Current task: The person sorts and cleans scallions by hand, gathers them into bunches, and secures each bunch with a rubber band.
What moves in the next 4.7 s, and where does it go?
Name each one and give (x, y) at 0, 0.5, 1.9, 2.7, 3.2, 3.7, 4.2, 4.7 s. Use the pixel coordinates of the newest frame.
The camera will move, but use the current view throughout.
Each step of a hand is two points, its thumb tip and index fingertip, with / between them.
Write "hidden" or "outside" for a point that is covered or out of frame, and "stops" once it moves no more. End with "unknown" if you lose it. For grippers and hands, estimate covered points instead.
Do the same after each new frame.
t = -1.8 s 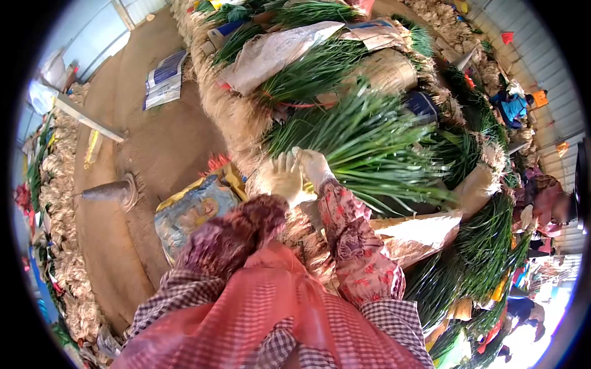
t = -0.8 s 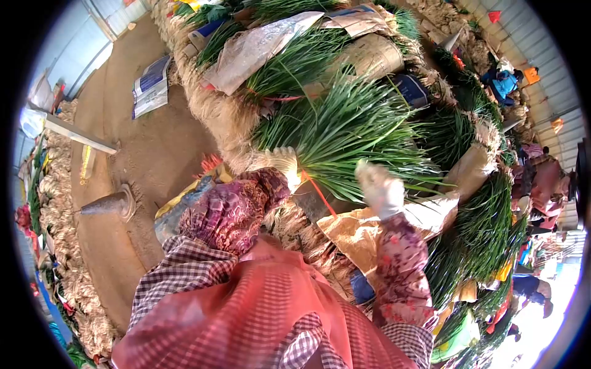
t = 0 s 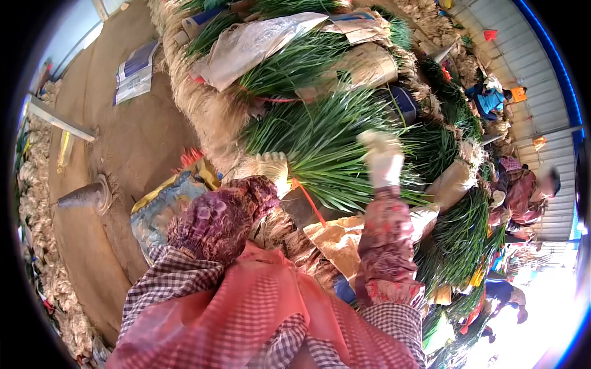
large tied scallion bundle: (328, 159) (330, 153) (329, 158) (326, 117) (286, 88) stops
left hand: (286, 182)/(280, 153) (285, 179)/(279, 153) (283, 178)/(278, 154) (263, 127)/(261, 105) (265, 114)/(257, 102) (231, 148)/(221, 137) (198, 273)/(199, 277) (207, 259)/(205, 257)
right hand: (370, 142)/(368, 138) (339, 172)/(343, 170) (300, 135)/(305, 139) (370, 245)/(366, 246) (320, 320)/(315, 318) (315, 307)/(312, 305) (302, 253)/(288, 243) (213, 238)/(208, 234)

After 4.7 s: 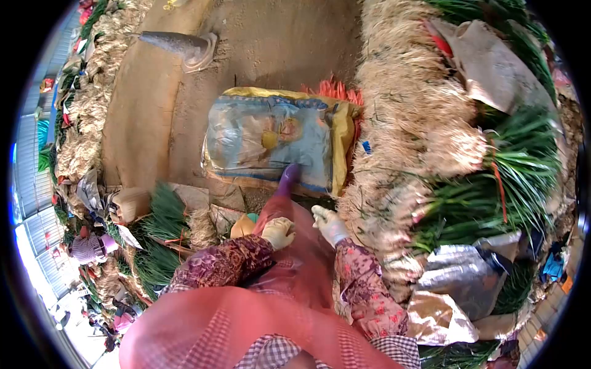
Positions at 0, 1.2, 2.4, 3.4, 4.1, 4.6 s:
red tying strip: hidden hidden (310, 251) (471, 254) stops
left hand: (293, 234)/(291, 228) (280, 204)/(283, 198) (322, 251)/(326, 256) (469, 224)/(462, 223) outside outside
right hand: (320, 217)/(317, 207) (330, 199)/(330, 200) (307, 299)/(302, 300) (345, 363)/(346, 360) outside outside

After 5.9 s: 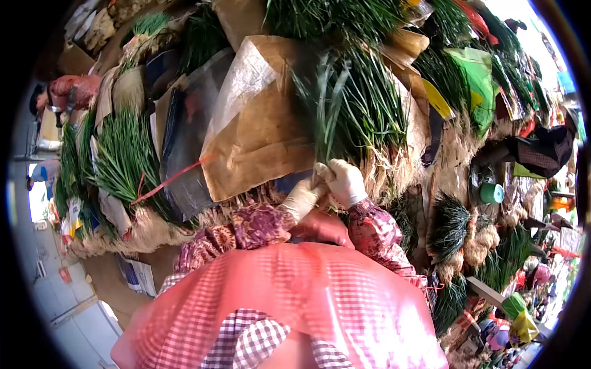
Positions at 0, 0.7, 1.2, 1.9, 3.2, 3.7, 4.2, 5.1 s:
small bunch of scallions: (325, 134) (309, 139) (316, 143) (292, 140) (326, 146) (311, 155) (298, 150) (320, 155)
left hand: (327, 185)/(328, 186) (328, 179)/(337, 181) (323, 184)/(336, 188) (300, 173)/(314, 175) (343, 188)/(350, 187) (330, 194)/(331, 190) (311, 189)/(318, 190) (324, 198)/(341, 192)
right hand: (322, 167)/(333, 172) (359, 159)/(351, 159) (349, 181)/(340, 176) (371, 218)/(386, 222) (346, 167)/(341, 166) (335, 199)/(330, 190) (376, 238)/(381, 236) (364, 226)/(367, 225)

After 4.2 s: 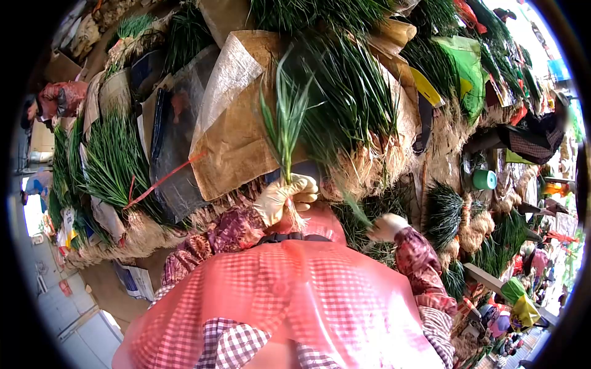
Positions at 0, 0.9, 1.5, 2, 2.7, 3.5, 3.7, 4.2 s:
small bunch of scallions: (286, 143) (309, 147) (250, 149) (254, 153) (291, 146) (294, 139) (292, 141) (285, 141)
left hand: (302, 182)/(308, 183) (314, 191)/(332, 184) (270, 191)/(281, 191) (275, 186)/(288, 182) (304, 183)/(313, 183) (319, 177)/(326, 176) (309, 177)/(319, 177) (309, 178)/(315, 176)
right hand: (370, 229)/(376, 226) (357, 217)/(360, 216) (333, 184)/(345, 180) (367, 183)/(373, 180) (306, 162)/(302, 164) (324, 158)/(322, 160) (321, 162)/(317, 164) (345, 139)/(347, 141)

